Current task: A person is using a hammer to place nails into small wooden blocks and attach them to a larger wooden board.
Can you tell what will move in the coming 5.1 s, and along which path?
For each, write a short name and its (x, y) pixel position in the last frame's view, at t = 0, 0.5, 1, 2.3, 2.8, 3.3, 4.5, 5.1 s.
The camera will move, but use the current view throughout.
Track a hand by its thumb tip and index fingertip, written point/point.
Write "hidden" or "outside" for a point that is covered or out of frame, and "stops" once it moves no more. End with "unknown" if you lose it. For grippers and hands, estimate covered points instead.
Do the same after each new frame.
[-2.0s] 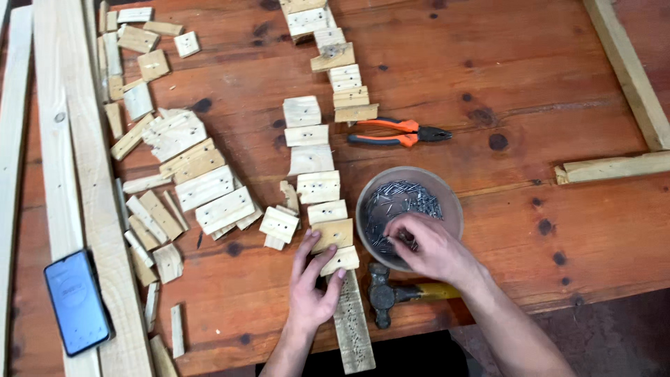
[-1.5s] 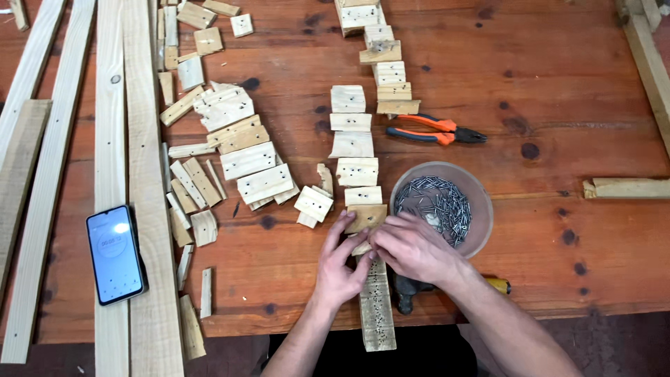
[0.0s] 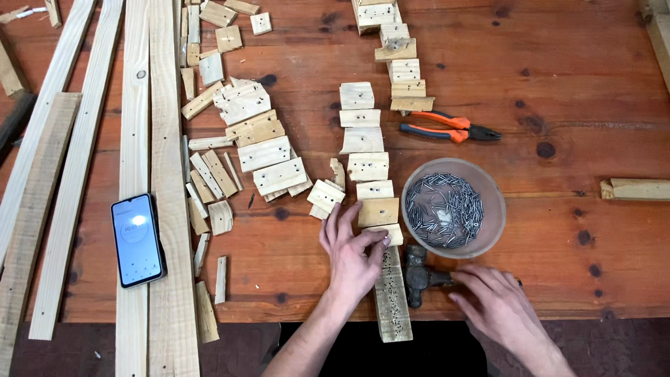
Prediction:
ball-peen hammer with yellow handle: (445, 279) (451, 281) (428, 250) (452, 289) (449, 279) (450, 280) stops
pale wooden block with dark holes: (326, 196) (326, 196) (326, 196) (329, 198) (381, 261) (388, 256) (384, 237) (385, 235)
left hand: (388, 242)/(388, 236) (388, 241)/(387, 238) (384, 243)/(386, 240) (342, 216)/(321, 200) (405, 276)/(359, 256) (403, 273)/(377, 244) (389, 249)/(385, 228) (389, 248)/(386, 226)
right hand: (452, 298)/(454, 275) (453, 293)/(456, 281) (430, 264)/(430, 255) (453, 301)/(459, 276) (449, 289)/(455, 268) (449, 289)/(455, 269) (471, 259)/(472, 252) (437, 192)/(437, 189)

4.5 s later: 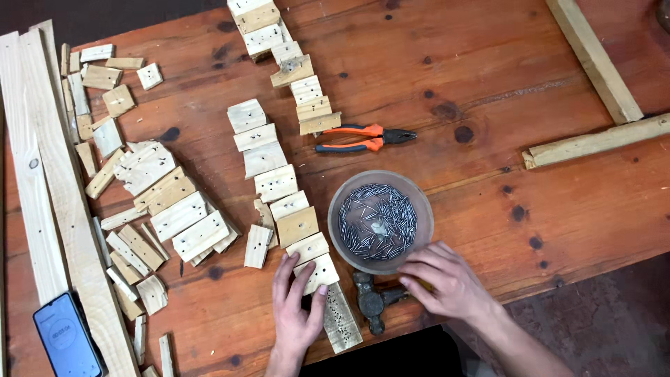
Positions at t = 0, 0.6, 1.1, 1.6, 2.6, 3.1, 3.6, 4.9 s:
ball-peen hammer with yellow handle: (396, 295) (396, 295) (396, 295) (396, 295) (396, 295) (402, 294) (379, 287) (398, 291)
left hand: (322, 287)/(313, 267) (322, 286)/(314, 264) (322, 286)/(313, 265) (322, 288)/(312, 266) (326, 275)/(322, 273) (324, 281)/(322, 275) (324, 282)/(322, 275) (322, 291)/(299, 261)
right hand: (398, 280)/(399, 271) (365, 209)/(365, 205) (370, 209)/(375, 207) (323, 274)/(327, 277) (356, 306)/(342, 300) (400, 307)/(398, 282) (380, 302)/(377, 282) (394, 303)/(392, 296)

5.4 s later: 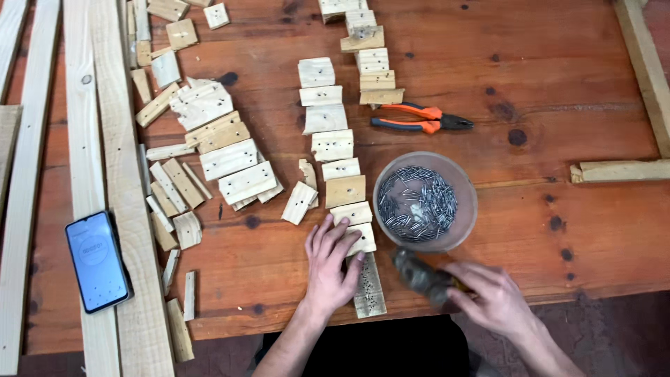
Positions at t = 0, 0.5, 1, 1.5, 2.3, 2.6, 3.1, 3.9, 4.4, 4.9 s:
ball-peen hammer with yellow handle: (442, 283) (431, 274) (427, 270) (427, 270) (427, 270) (427, 270) (427, 270) (426, 273) (448, 273) (420, 259)
small steel nail: hidden hidden hidden hidden (370, 232) (354, 234) (358, 237) stops
left hand: (361, 254)/(359, 234) (362, 252)/(359, 233) (361, 252)/(360, 234) (363, 250)/(361, 232) (362, 250)/(353, 226) (365, 253)/(355, 227) (359, 244)/(358, 238) (358, 243)/(357, 242) (357, 256)/(347, 223) (353, 257)/(329, 218)
right hand: (447, 289)/(443, 266) (425, 286)/(427, 263) (432, 262)/(431, 252) (395, 211)/(388, 200) (373, 233)/(372, 228) (359, 239)/(362, 238) (371, 259)/(362, 243) (431, 285)/(428, 274) (451, 287)/(442, 281) (425, 276)/(421, 269)

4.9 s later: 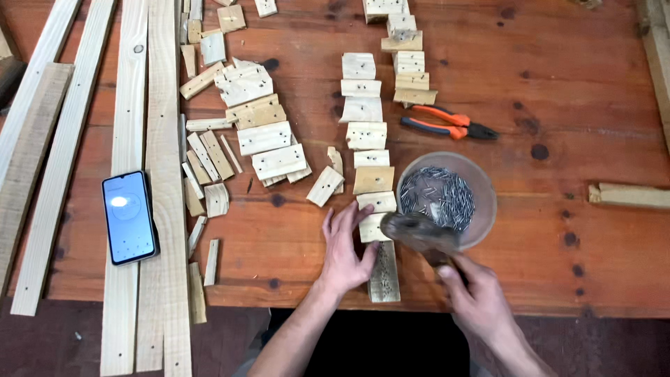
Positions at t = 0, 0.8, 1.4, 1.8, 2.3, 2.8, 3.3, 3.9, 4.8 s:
ball-peen hammer with yellow handle: (440, 254) (455, 266) (457, 288) (452, 277) (446, 275) stops
long wooden board with a row of nailed blocks: (374, 177) (374, 177) (374, 177) (374, 177) (374, 177) (374, 177) (374, 177) (374, 177) (371, 139)
pale wooden block with dark holes: (377, 227) (380, 229) (382, 227) (382, 227) (382, 227) (382, 227) (382, 227) (382, 227) (378, 183)
narrow pale wooden block: (325, 185) (325, 185) (328, 184) (346, 215) (346, 219) (353, 244) (391, 264) (386, 254) (378, 209)
left hand: (376, 245)/(356, 205) (378, 245)/(372, 213) (342, 211)/(332, 196) (340, 238)/(336, 230) (357, 243)/(339, 207) (374, 255)/(334, 236) (378, 273)/(384, 263) (381, 271)/(375, 256) (374, 222)/(373, 210)
right hand: (443, 271)/(439, 266) (463, 272)/(446, 279) (464, 303)/(467, 277) (453, 288)/(458, 264) (448, 286)/(452, 263) (446, 285)/(452, 262) (437, 299)/(447, 268) (400, 270)/(398, 251) (395, 223)/(392, 210)

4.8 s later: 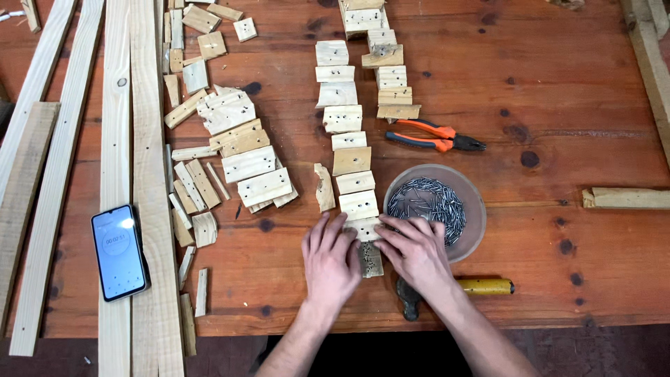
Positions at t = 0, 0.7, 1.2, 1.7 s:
left hand: (358, 245)/(355, 233) (375, 257)/(377, 244) (374, 257)/(376, 245) (373, 262)/(371, 245)
right hand: (379, 244)/(375, 232) (414, 226)/(411, 222) (399, 217)/(403, 207) (409, 208)/(407, 206)

